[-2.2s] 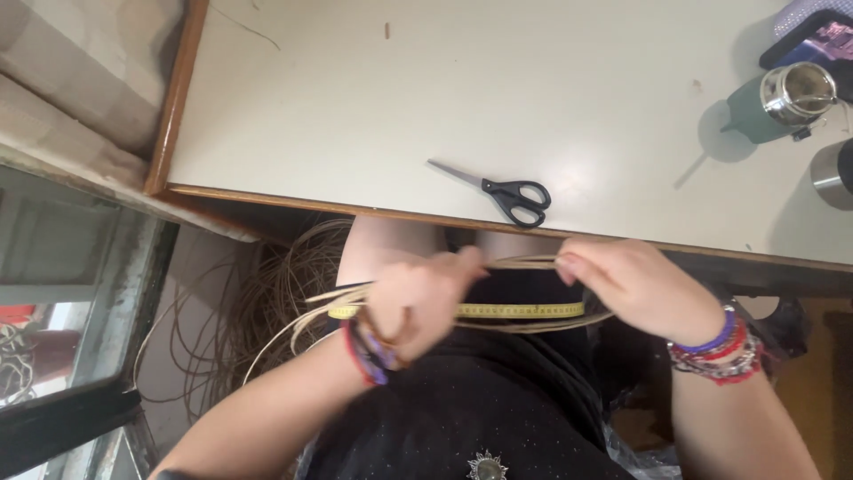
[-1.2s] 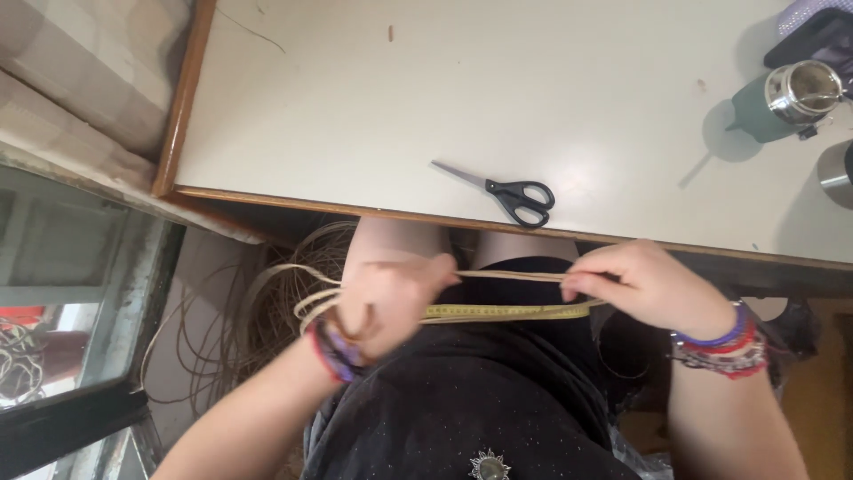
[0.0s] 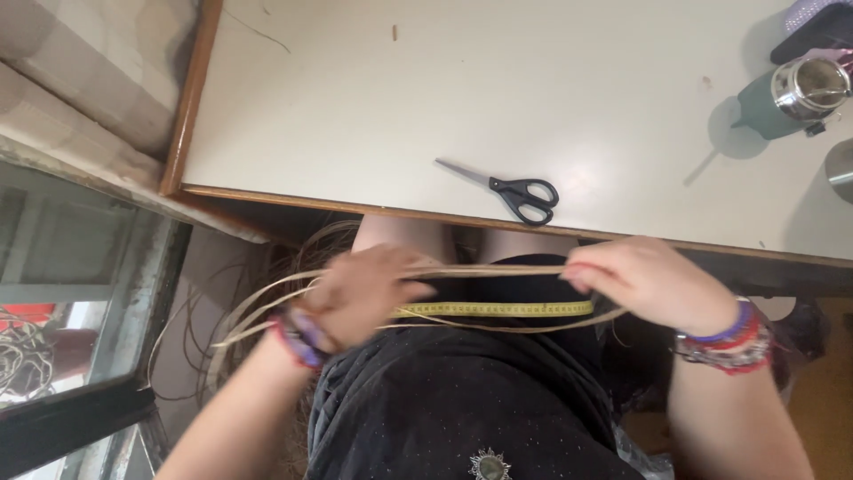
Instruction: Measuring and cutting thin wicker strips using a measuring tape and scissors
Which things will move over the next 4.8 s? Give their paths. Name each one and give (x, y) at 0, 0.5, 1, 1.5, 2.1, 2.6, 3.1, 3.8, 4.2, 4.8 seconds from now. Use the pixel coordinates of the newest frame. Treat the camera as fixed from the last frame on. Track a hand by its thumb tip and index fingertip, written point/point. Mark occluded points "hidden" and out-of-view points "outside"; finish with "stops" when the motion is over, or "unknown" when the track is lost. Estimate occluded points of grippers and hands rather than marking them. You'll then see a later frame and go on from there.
bundle of thin wicker strips: (480, 271) (495, 251) (522, 279) (501, 269) (472, 261) (481, 262) (492, 277) (492, 289) (487, 276) (475, 267)
left hand: (377, 296)/(422, 248) (400, 259)/(404, 254) (492, 294)/(490, 284) (431, 300)/(455, 232) (367, 263)/(379, 248) (410, 266)/(420, 268) (496, 287)/(491, 269) (497, 288)/(488, 275) (452, 293)/(445, 287) (468, 271)/(460, 289)
right hand: (568, 275)/(578, 292) (597, 261)/(615, 282) (551, 279)/(565, 294) (540, 271)/(548, 285) (584, 275)/(569, 271) (558, 272)/(543, 267) (502, 282)/(499, 281) (490, 286)/(491, 293) (546, 278)/(546, 288) (531, 217)/(524, 202)

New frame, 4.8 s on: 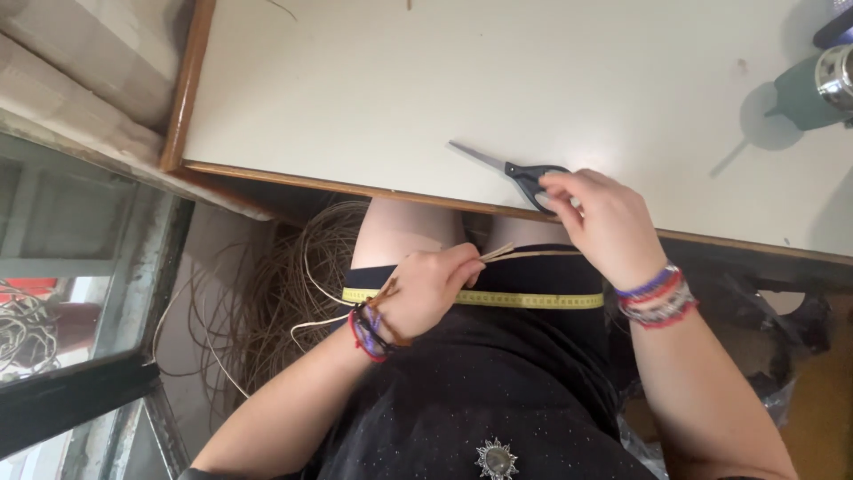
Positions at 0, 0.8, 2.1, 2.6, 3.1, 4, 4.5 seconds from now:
black-handled scissors: (521, 175) (494, 225) (505, 273) (521, 192) (525, 168) stops
bundle of thin wicker strips: (488, 256) (404, 211) (474, 276) (472, 254) (445, 200) (472, 207) (500, 276)
left hand: (480, 260)/(471, 278) (397, 226)/(405, 245) (469, 286)/(461, 313) (463, 267)/(464, 292) (445, 218)/(460, 238) (477, 207)/(489, 200) (499, 288)/(494, 229)
right hand: (547, 205)/(540, 189) (520, 265)/(504, 234) (504, 309)/(510, 314) (546, 220)/(538, 181) (503, 228)/(495, 229) (479, 228)/(469, 251) (511, 267)/(509, 278)

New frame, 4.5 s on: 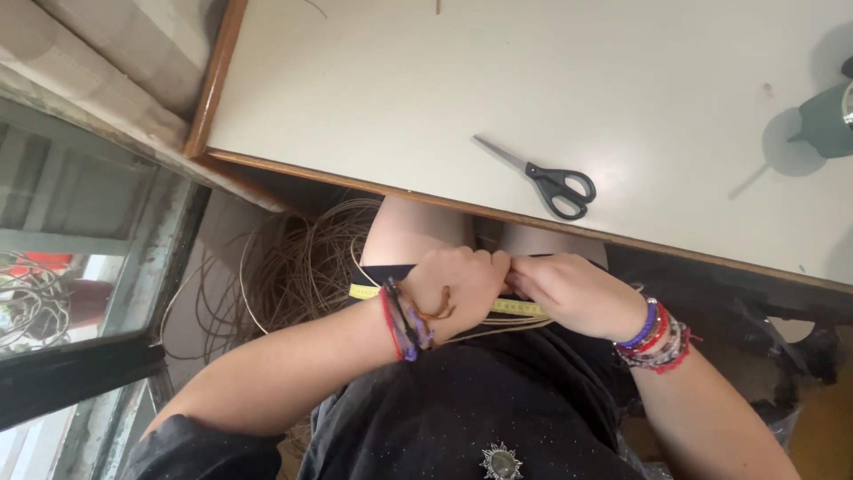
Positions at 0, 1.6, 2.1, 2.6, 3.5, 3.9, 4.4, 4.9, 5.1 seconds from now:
bundle of thin wicker strips: (507, 283) (496, 286) (507, 266) (531, 290) (504, 273) (533, 292) (501, 272) (491, 261) (480, 266)
left hand: (506, 295)/(504, 236) (385, 280)/(447, 253) (398, 265)/(377, 266) (487, 300)/(498, 292) (389, 278)/(395, 273) (525, 300)/(503, 294) (423, 281)/(406, 289) (382, 263)/(380, 271) (381, 267)/(369, 284)
right hand: (517, 275)/(516, 285) (594, 295)/(619, 311) (646, 283)/(678, 308) (578, 298)/(603, 313) (626, 283)/(653, 302) (548, 293)/(572, 303) (608, 287)/(639, 305) (624, 283)/(606, 268) (606, 290)/(590, 275)

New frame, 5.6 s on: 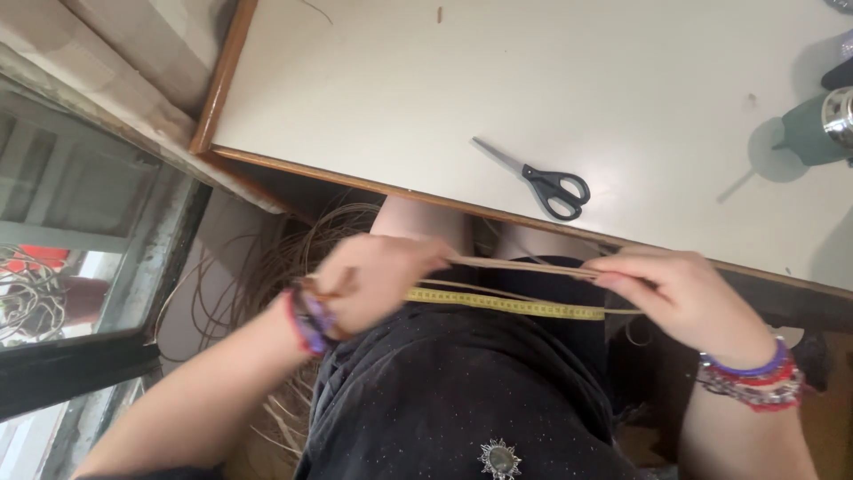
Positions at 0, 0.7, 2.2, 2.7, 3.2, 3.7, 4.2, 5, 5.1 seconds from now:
black-handled scissors: (538, 177) (538, 177) (538, 177) (534, 174) (512, 272) (502, 247) (522, 228) (527, 148) (527, 148)
bundle of thin wicker strips: (513, 264) (497, 253) (507, 291) (471, 241) (425, 206) (460, 235) (457, 244) (353, 237) (268, 290)
left hand: (430, 259)/(442, 265) (397, 257)/(416, 256) (501, 295)/(511, 244) (458, 250)/(452, 271) (414, 223)/(416, 244) (450, 251)/(445, 273) (446, 262)/(439, 293) (360, 237)/(364, 248) (347, 250)/(347, 233)
right hand: (602, 285)/(583, 270) (596, 275)/(590, 282) (509, 276)/(501, 280) (570, 201)/(556, 164) (514, 309)/(508, 288) (493, 272)/(497, 283) (517, 262)/(510, 238) (468, 262)/(453, 260) (465, 266)/(458, 266)

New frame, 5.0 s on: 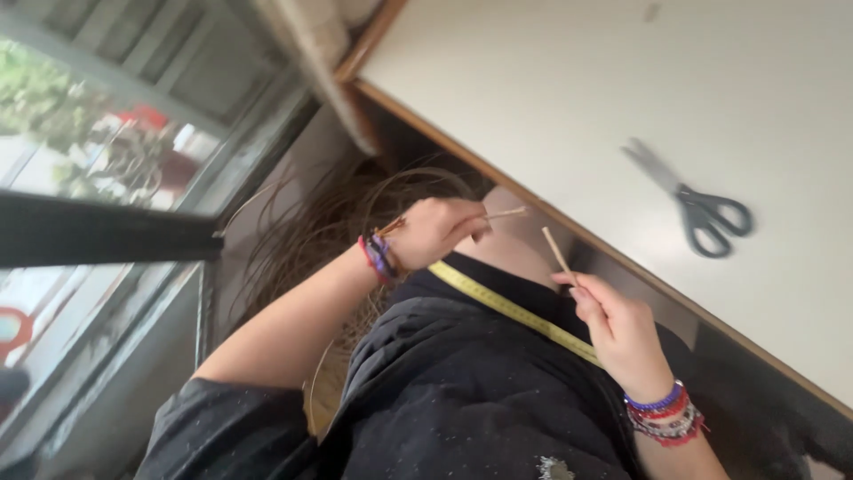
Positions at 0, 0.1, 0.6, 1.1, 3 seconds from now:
bundle of thin wicker strips: (480, 219) (369, 227) hidden hidden hidden
yellow measuring tape: (513, 311) (513, 311) (529, 293) (547, 292) (542, 357)
single long wicker strip: (564, 263) (553, 270) (524, 280) (622, 322) (594, 366)
left hand: (489, 223)/(483, 233) (460, 223)/(464, 206) (477, 288)/(467, 279) (482, 262)/(473, 256) (598, 366)/(589, 348)
right hand: (580, 296)/(563, 285) (573, 297)/(564, 293) (545, 302)/(537, 304) (638, 349)/(634, 354) (600, 368)/(588, 379)

